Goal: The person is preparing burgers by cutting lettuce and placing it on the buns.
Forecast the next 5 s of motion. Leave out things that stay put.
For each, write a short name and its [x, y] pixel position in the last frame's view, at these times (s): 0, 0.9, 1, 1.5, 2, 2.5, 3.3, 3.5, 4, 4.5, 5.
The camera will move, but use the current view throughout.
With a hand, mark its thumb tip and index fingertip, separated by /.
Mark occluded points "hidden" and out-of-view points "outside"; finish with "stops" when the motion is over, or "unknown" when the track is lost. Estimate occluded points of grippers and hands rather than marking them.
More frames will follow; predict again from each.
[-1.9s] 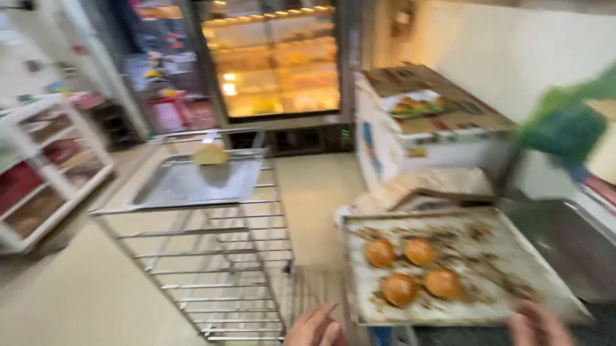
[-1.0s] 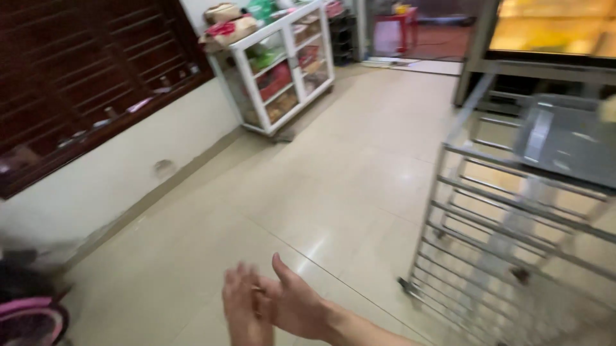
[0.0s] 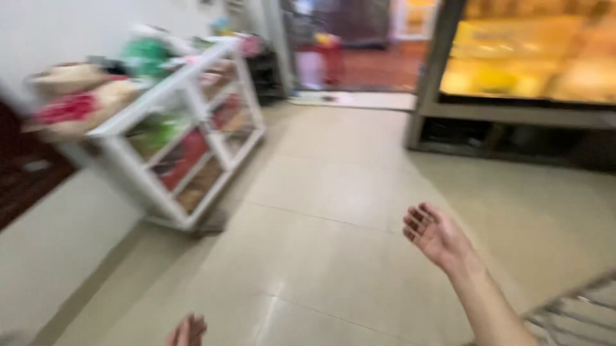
fogged sliding glass fridge door: [510, 48] [510, 48] [510, 48] [512, 31] [512, 44] [544, 43] [593, 56] [606, 60] outside [555, 46] [533, 59]
yellow plastic bag: hidden hidden hidden hidden hidden hidden [531, 97] [526, 100] [468, 103] [429, 114] [421, 111]
right hand: [428, 205]/[422, 207] [565, 132]/[558, 131] [576, 128]/[570, 127] outside [579, 78]/[570, 82] [526, 52]/[515, 58] outside/[605, 36] outside/[605, 31] [576, 48]/[558, 54] [494, 45]/[479, 59] [474, 55]/[462, 65]

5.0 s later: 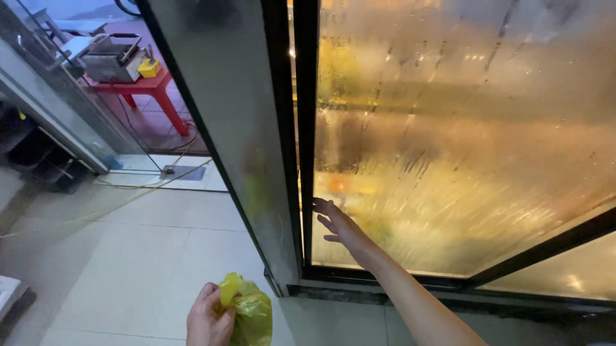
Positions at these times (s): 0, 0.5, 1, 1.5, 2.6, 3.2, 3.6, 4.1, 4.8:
fogged sliding glass fridge door: [433, 139] [470, 147] [470, 147] hidden hidden hidden hidden hidden hidden
yellow plastic bag: [247, 313] [333, 313] outside hidden hidden hidden hidden hidden hidden
left hand: [231, 310]/[237, 299] [319, 305]/[328, 294] outside unknown
right hand: [331, 203]/[314, 201] [388, 229]/[380, 217] outside unknown

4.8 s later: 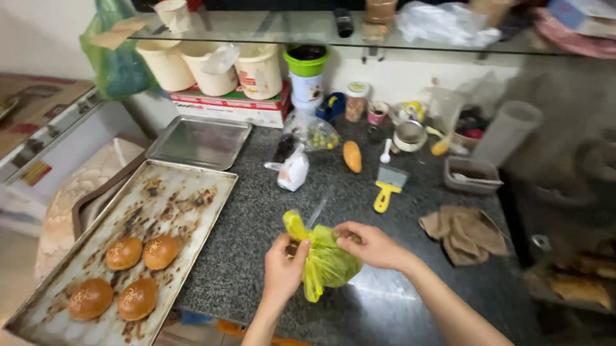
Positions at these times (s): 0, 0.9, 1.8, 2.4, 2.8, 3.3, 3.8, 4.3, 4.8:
yellow plastic bag: [325, 258] [343, 191] [341, 180] [336, 195] [322, 200] [335, 202] [343, 201] [339, 189] [338, 191]
left hand: [307, 246]/[304, 246] [334, 193]/[339, 177] [330, 188]/[336, 167] [323, 216]/[321, 211] [330, 239]/[323, 238] [312, 207]/[314, 192] [335, 229]/[332, 212] [338, 205]/[343, 198] [320, 208]/[324, 205]
right hand: [345, 244]/[338, 234] [355, 199]/[363, 191] [354, 196]/[355, 171] [367, 204]/[367, 203] [348, 210]/[343, 205] [366, 227]/[373, 225] [341, 205]/[376, 215] [369, 219]/[379, 207] [352, 211]/[358, 207]

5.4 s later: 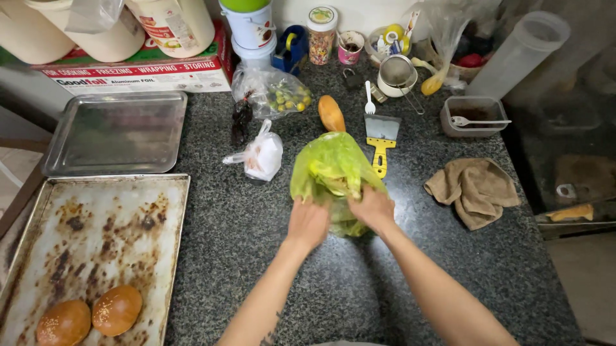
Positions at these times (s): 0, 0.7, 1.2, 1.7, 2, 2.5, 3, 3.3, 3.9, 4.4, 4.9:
yellow plastic bag: [337, 181] [339, 184] [335, 186] [341, 200] [337, 196] [328, 165] [316, 114] [315, 120] stops
head of green lettuce: [335, 175] [335, 174] [334, 175] [346, 191] [367, 190] [442, 127] [437, 147] [398, 156] [370, 161] [378, 154] [383, 146]
left hand: [325, 214]/[326, 208] [345, 227]/[345, 218] [330, 216]/[328, 215] [318, 177]/[304, 164] [291, 162]/[294, 164] [279, 144]/[282, 140] [323, 123]/[311, 99] [378, 162]/[364, 121] [339, 157]/[328, 150] [343, 166]/[339, 169] [351, 177]/[343, 177]
right hand: [348, 200]/[361, 190] [347, 185]/[362, 192] [356, 168]/[373, 178] [381, 178]/[388, 178] [411, 176]/[412, 176] [485, 165]/[462, 163] [454, 184]/[432, 188] [425, 185]/[410, 200] [409, 189]/[396, 199] [413, 182]/[399, 188] [414, 174]/[400, 176]

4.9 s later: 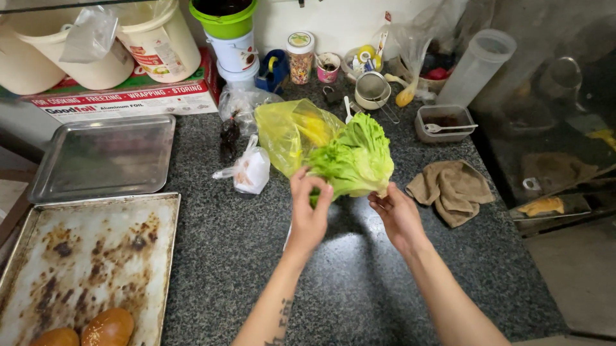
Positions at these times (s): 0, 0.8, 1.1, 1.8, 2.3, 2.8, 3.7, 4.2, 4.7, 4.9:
head of green lettuce: [361, 157] [386, 160] [382, 178] [344, 190] [345, 195] stops
loose lettuce leaves: hidden [319, 223] [288, 228] [337, 255] [323, 274] [267, 265] [276, 260] stops
long knife with dark wooden handle: [288, 236] [288, 236] [288, 236] [288, 236] [294, 271] outside [224, 314] [223, 328] outside outside
left hand: [331, 186]/[324, 187] [317, 241]/[310, 225] [288, 247]/[281, 236] [355, 288]/[347, 263] [280, 303]/[269, 285] outside [276, 333]/[270, 338] outside outside outside
right hand: [392, 182]/[380, 185] [401, 193]/[396, 190] [397, 212]/[398, 205] [379, 213]/[385, 207] [334, 262]/[332, 250] [273, 265]/[272, 247] [275, 280]/[272, 251] stops

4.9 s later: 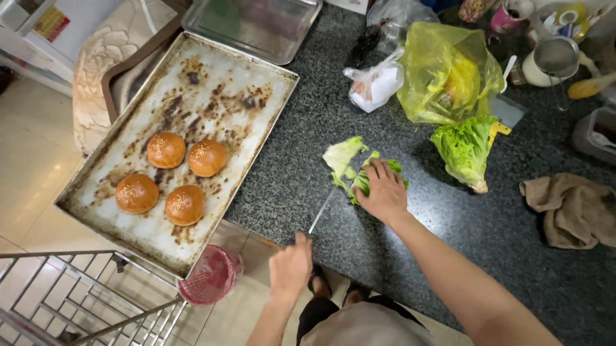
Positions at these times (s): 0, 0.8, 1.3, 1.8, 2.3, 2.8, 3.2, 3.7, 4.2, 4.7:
loose lettuce leaves: [366, 178] [365, 183] [369, 174] [363, 188] [366, 189] stops
long knife with dark wooden handle: [323, 208] [331, 161] [339, 133] [350, 140] [365, 199] [363, 224] [364, 221] [363, 221] [369, 227] [370, 227]
left hand: [307, 243]/[295, 238] [331, 208]/[323, 206] [354, 176]/[343, 177] [341, 173]/[333, 173] [348, 249]/[339, 251] [347, 271]/[339, 273] [346, 271]/[338, 272] [347, 273]/[338, 274] [356, 278]/[348, 280] [358, 276]/[352, 278]
right hand: [356, 189]/[366, 167] [366, 181]/[372, 170] [373, 162]/[381, 169] [374, 189]/[369, 167] [375, 194]/[369, 171] [376, 195]/[374, 161] [385, 216]/[372, 204] [379, 218]/[377, 210] stops

